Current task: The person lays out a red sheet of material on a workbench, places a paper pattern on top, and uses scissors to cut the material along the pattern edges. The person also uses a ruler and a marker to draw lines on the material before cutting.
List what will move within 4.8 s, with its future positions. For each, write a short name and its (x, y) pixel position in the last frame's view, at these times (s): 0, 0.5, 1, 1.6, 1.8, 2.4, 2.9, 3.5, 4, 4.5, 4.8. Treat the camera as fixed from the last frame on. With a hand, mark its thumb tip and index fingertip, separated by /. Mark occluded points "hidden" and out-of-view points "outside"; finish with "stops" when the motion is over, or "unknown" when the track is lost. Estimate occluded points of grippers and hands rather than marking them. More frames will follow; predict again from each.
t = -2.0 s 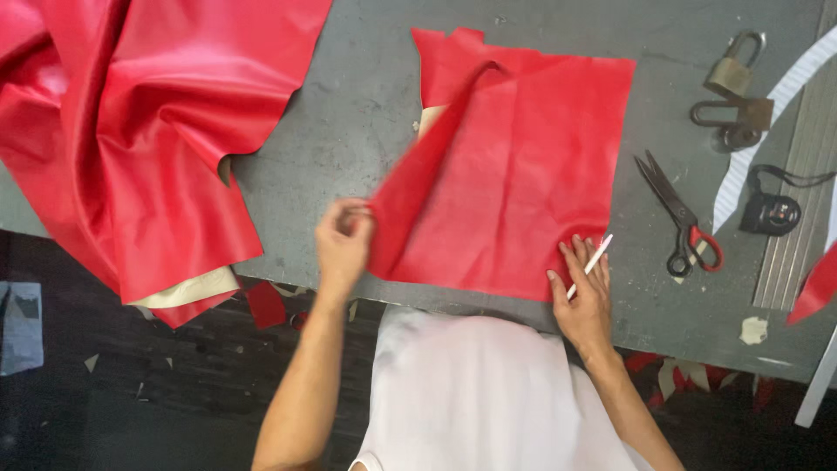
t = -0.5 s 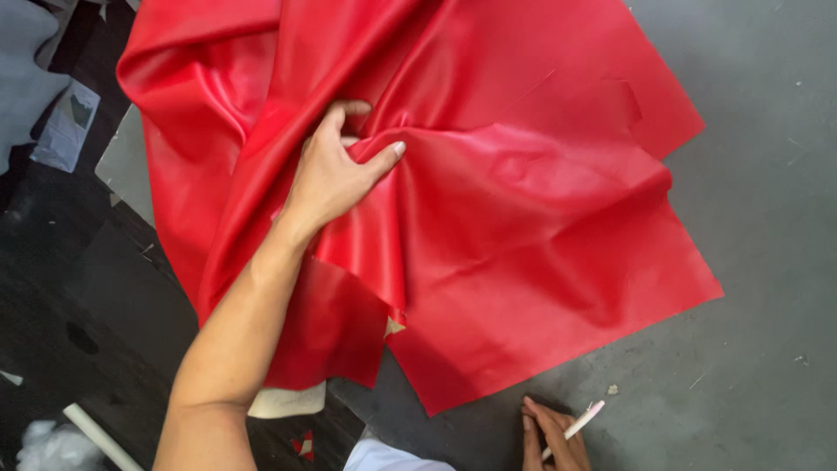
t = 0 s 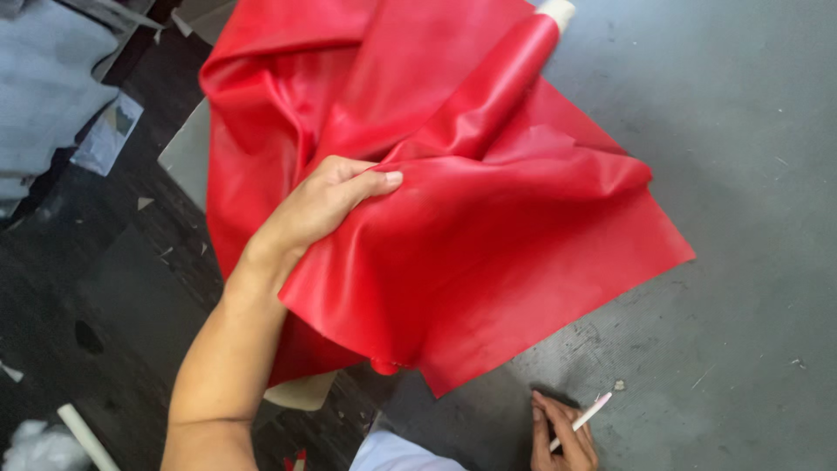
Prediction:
large crumpled red leather sheet: (340, 111) (341, 119) (326, 119) (361, 98) (404, 131) stops
smaller notched red leather sheet: (484, 255) (478, 247) (483, 240) (611, 310) (633, 389) (620, 367) (632, 357) stops
white marking pen: (581, 421) (577, 397) (518, 349) (678, 450) outside outside outside outside outside stops
left hand: (392, 179)/(412, 189) (389, 169)/(408, 181) (377, 164)/(399, 173) (488, 264)/(494, 187) (562, 335)/(593, 298) (612, 406)/(640, 377) (659, 459)/(687, 430) (663, 465)/(691, 432) (661, 459)/(688, 423) (664, 467)/(693, 431) (668, 467)/(694, 434)
right hand: (537, 407)/(539, 394) (534, 391)/(537, 379) (476, 366)/(489, 334) (633, 459)/(657, 435) outside outside outside outside outside outside outside

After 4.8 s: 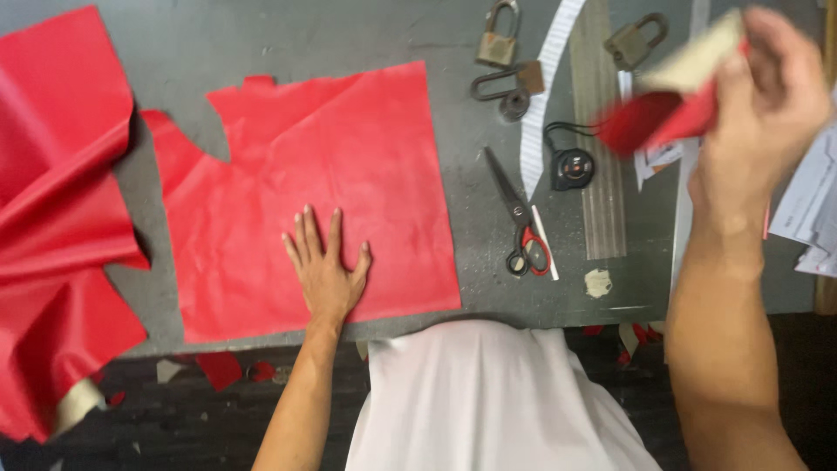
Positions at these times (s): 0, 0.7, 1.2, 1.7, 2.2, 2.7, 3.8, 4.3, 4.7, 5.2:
beige and red pattern piece: (680, 89) (395, 201) (398, 195) (398, 189) (399, 193) (397, 193) (401, 195) (400, 194) stops
left hand: (365, 245)/(336, 210) (355, 242)/(328, 214) (419, 246)/(393, 197) (417, 241)/(394, 198) (416, 243)/(407, 201) (419, 245)/(405, 200) stops
right hand: (731, 69)/(754, 31) (436, 264)/(431, 248) (441, 279)/(440, 258) (447, 280)/(446, 245) (445, 279)/(445, 240) (441, 283)/(442, 238) stops

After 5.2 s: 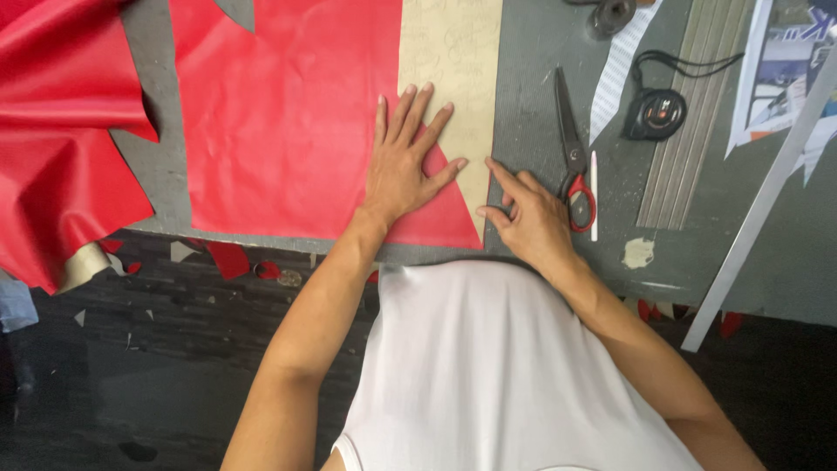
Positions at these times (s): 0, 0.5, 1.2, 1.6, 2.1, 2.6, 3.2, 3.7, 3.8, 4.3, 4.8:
beige and red pattern piece: (452, 85) (450, 80) (450, 97) (449, 97) (448, 86) (451, 83) (436, 91) stops
rusty long-shackle padlock: outside outside outside outside outside outside outside outside outside (449, 32) (438, 46)
left hand: (464, 166)/(449, 107) (480, 197)/(446, 102) (478, 205)/(445, 104) (481, 208)/(444, 104) (482, 208)/(455, 99) (482, 210)/(452, 98) (483, 216)/(452, 105) (479, 217)/(450, 107) (480, 217)/(451, 107) (482, 215)/(452, 105) (468, 210)/(471, 178)
right hand: (480, 216)/(488, 162) (484, 213)/(492, 159) (485, 222)/(495, 167) (479, 232)/(490, 168) (479, 230)/(490, 165) (486, 222)/(495, 161) outside outside outside (462, 43)/outside (553, 213)/(569, 186)

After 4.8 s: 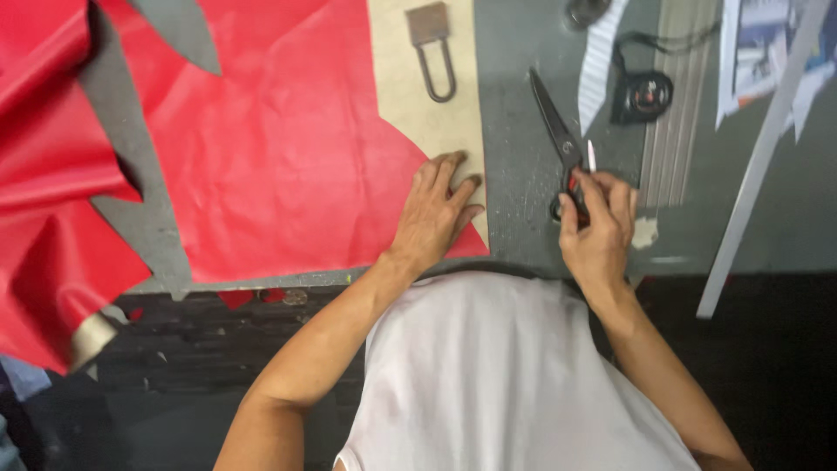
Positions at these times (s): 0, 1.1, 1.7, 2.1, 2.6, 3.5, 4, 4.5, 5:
red and black scissors: (568, 152) (502, 316) (485, 275) (486, 270) (487, 263) (488, 260) (489, 255) (489, 238) (491, 238)
left hand: (478, 214)/(477, 182) (470, 212)/(475, 197) (467, 207)/(471, 189) (467, 208)/(472, 189) (468, 210)/(472, 189) (462, 202)/(471, 187) (463, 202)/(467, 192) stops
right hand: (563, 204)/(576, 175) (493, 373)/(492, 348) (461, 324)/(473, 302) (462, 319)/(476, 303) (460, 312)/(478, 299) (460, 308)/(474, 293) (458, 293)/(473, 282) (459, 281)/(470, 269) (461, 278)/(473, 269)

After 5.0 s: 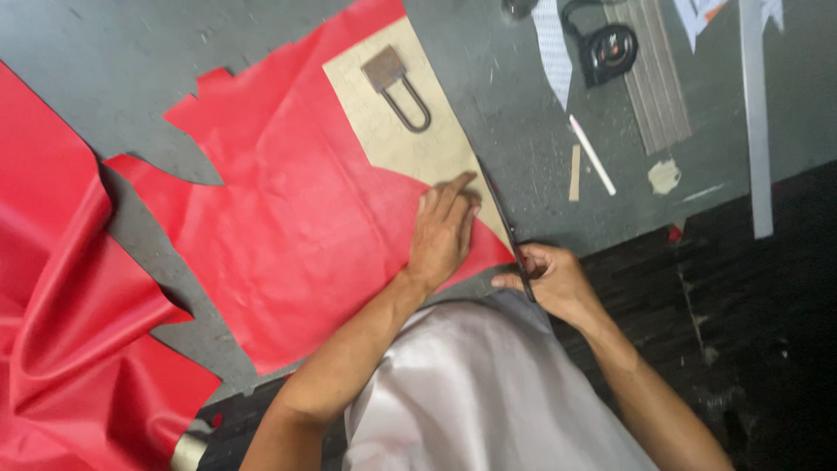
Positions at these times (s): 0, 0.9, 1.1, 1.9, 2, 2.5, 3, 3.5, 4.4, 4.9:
red and black scissors: (510, 235) (512, 221) (538, 199) (538, 198) (538, 198) (538, 195) (538, 194) (539, 193) (537, 227) (551, 253)
right hand: (496, 282)/(505, 269) (496, 271)/(505, 263) (513, 238)/(519, 237) (513, 236)/(519, 232) (515, 236)/(520, 232) (513, 236)/(519, 233) (514, 235)/(521, 232) (516, 234)/(522, 231) (515, 263)/(524, 256) (534, 295)/(542, 285)

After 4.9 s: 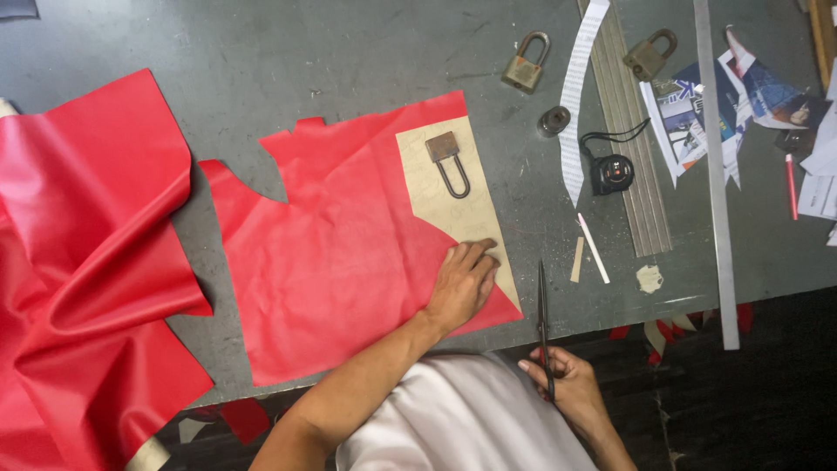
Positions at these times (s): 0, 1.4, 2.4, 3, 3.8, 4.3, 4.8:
red and black scissors: (543, 330) (554, 355) (556, 368) (554, 365) (561, 359) (560, 366) (548, 359)
left hand: (494, 270)/(495, 264) (493, 265)/(495, 251) (487, 268)/(489, 244) stops
right hand: (523, 366)/(530, 360) (553, 400)/(554, 390) (566, 418)/(561, 400) (564, 415)/(560, 399) (576, 410)/(573, 393) (577, 419)/(568, 403) (559, 409)/(555, 391)

